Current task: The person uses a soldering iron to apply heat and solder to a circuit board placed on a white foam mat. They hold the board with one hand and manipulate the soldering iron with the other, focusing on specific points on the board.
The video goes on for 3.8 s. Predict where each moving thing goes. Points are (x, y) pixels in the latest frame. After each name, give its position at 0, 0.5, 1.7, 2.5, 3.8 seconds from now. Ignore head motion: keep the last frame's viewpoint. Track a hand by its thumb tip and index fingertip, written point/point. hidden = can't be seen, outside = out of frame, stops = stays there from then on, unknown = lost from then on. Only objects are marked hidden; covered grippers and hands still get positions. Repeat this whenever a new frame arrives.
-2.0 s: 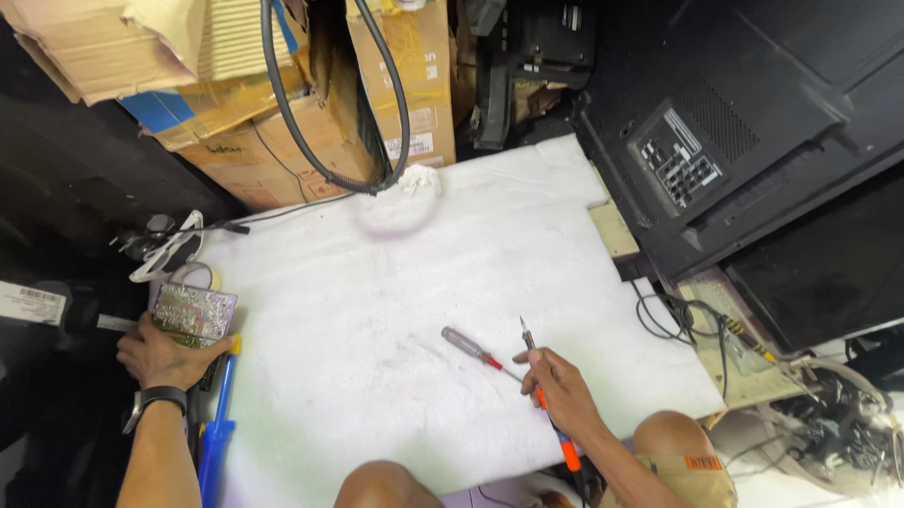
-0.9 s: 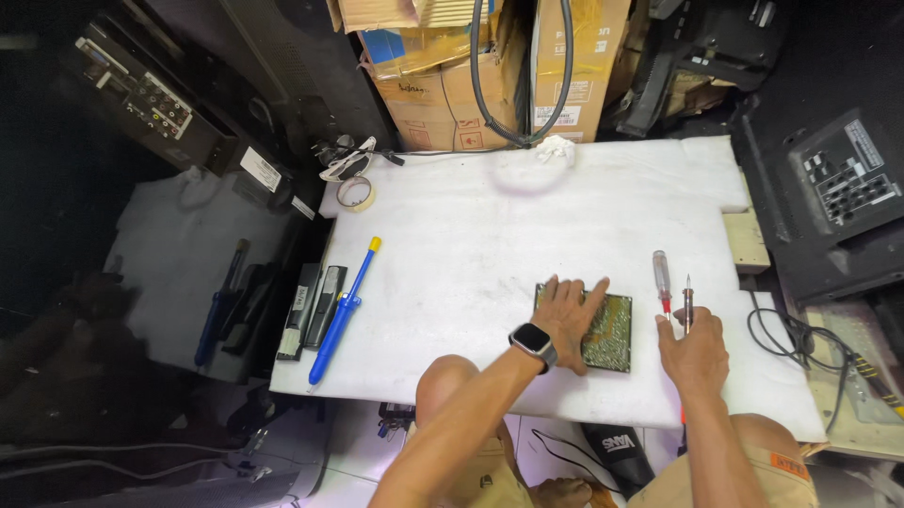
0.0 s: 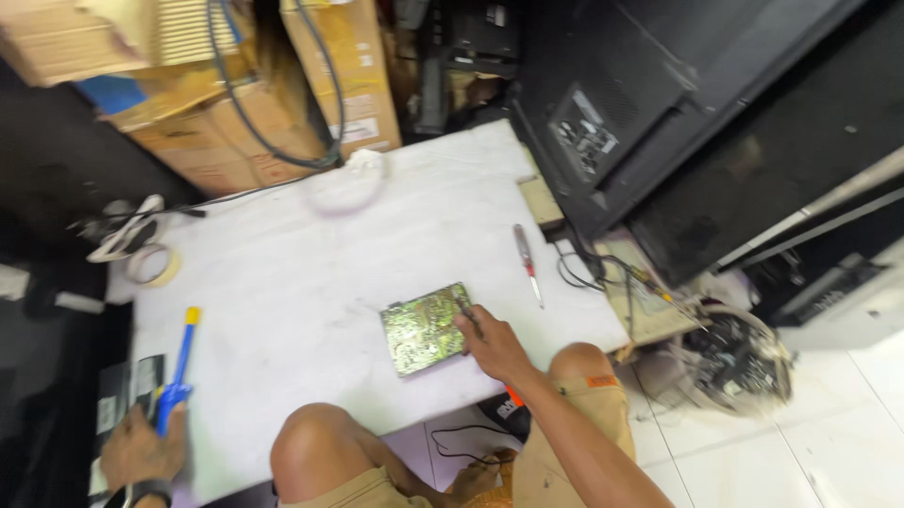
green and brown circuit board: (428, 329) (428, 329) (406, 338) (398, 339) (398, 339)
orange and black soldering iron: (493, 356) (509, 334) (494, 329) (452, 344) (438, 329)
blue desoldering pump: (175, 392) (234, 354) (327, 318) stops
clear and red screwdriver: (528, 264) (528, 264) (459, 298) stops
left hand: (180, 409)/(139, 415) (244, 369)/(222, 363) (431, 370)/(399, 320) (454, 381)/(454, 375) (451, 360)/(443, 362)
right hand: (457, 318)/(458, 327) (479, 301)/(478, 313) (467, 315)/(480, 306) (436, 317)/(429, 318) (438, 330)/(430, 325)

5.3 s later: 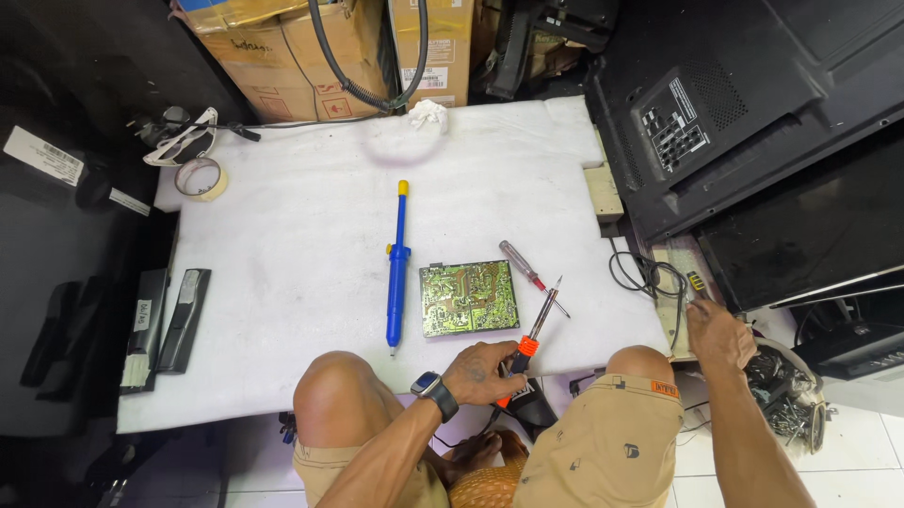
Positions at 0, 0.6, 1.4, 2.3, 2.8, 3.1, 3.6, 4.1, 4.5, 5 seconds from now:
green and brown circuit board: (469, 298) (469, 298) (468, 293) (474, 271) (476, 273) (475, 273) (476, 274) (479, 279) (473, 280) (473, 294)
orange and black soldering iron: (527, 346) (499, 307) (418, 281) (384, 271) (396, 271) (395, 271) (394, 270) (395, 269) (391, 267) (381, 269)
yellow and black screwdriver: (706, 301) (721, 313) stops
left hand: (522, 379)/(508, 373) (517, 334)/(512, 339) (429, 309)/(426, 305) (420, 284)/(411, 289) (428, 287)/(418, 289) (427, 288)/(418, 290) (428, 286)/(418, 287) (432, 289)/(420, 287) (434, 289)/(420, 282) (431, 282)/(421, 270)
right hand: (691, 306)/(694, 304) (595, 337)/(590, 332) (507, 306)/(510, 292) (527, 298)/(528, 273) (527, 299)/(527, 271) (528, 299)/(527, 272) (529, 299)/(527, 275) (528, 295)/(526, 276) (518, 318)/(518, 305) (523, 325)/(521, 335)

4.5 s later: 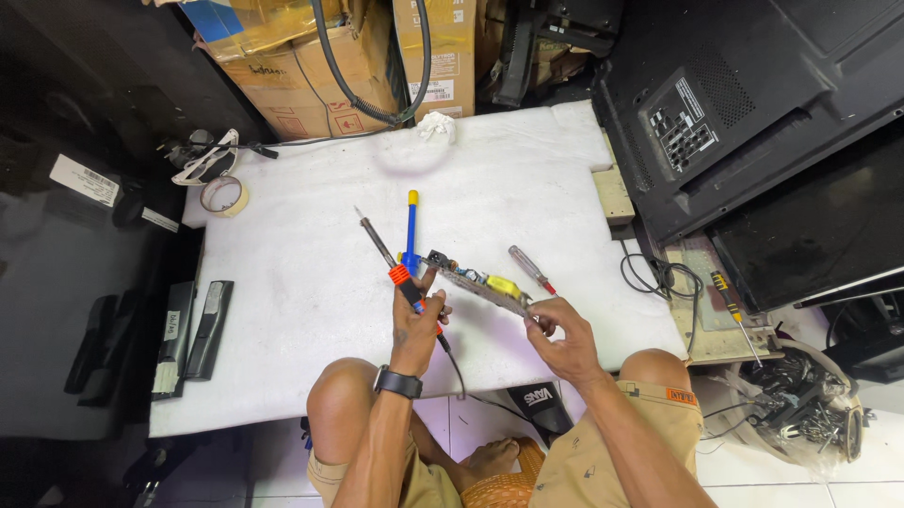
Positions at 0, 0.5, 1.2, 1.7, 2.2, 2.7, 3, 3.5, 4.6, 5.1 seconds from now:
orange and black soldering iron: (400, 275) (388, 276) (391, 275) (388, 278) (391, 277) (413, 278) (430, 286) (462, 300) stops
left hand: (441, 295)/(428, 289) (436, 288)/(427, 276) (439, 286)/(432, 270) (433, 296)/(425, 282) (436, 287)/(416, 286) (455, 294)/(435, 294) (472, 306)/(449, 307) (505, 337)/(477, 326) (493, 322)/(475, 326) (488, 322)/(475, 321)
right hand: (526, 322)/(525, 309) (530, 329)/(528, 338) (526, 336)/(517, 337) (529, 320)/(511, 313) (508, 328)/(508, 309) (481, 337)/(486, 322) (473, 344)/(470, 348) (502, 345)/(501, 318) (507, 333)/(499, 316) (502, 321)/(499, 308)

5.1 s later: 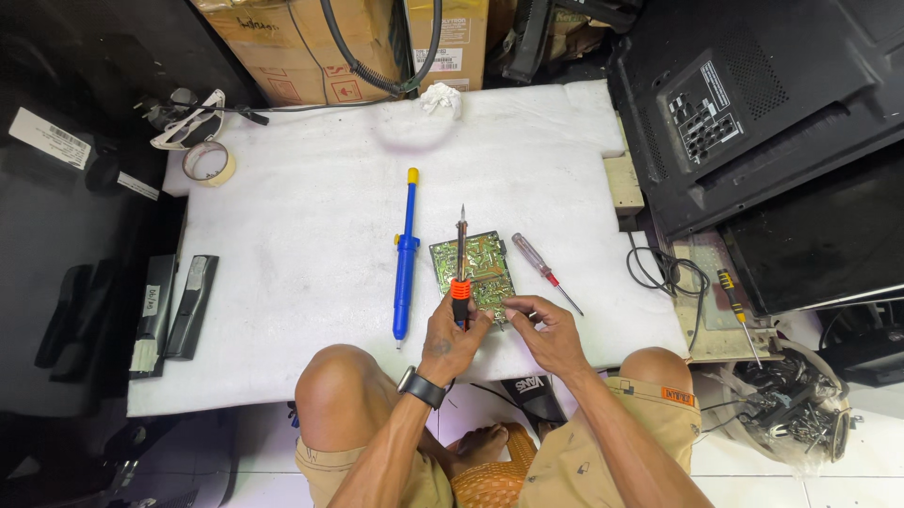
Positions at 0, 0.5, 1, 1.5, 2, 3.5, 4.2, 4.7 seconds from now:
orange and black soldering iron: (460, 289) (473, 294) (471, 293) (487, 303) (475, 296) (526, 309) (514, 316) (515, 317)
thin solder wire: (499, 316) (508, 318) (507, 320) (509, 342) (508, 321) (441, 280) (448, 277) (449, 275)
left hand: (490, 313)/(477, 311) (493, 332)/(487, 318) (507, 331)/(488, 317) (508, 352)/(495, 332) (504, 334)/(490, 324) (433, 262)/(434, 243) (450, 277)/(443, 276) (446, 275)/(440, 277)
right hand: (505, 313)/(502, 299) (523, 300)/(524, 286) (515, 308)/(515, 295) (526, 298)/(531, 290) (519, 303)/(525, 292) (525, 310)/(527, 302) (514, 321)/(513, 312) (513, 321)/(514, 312)

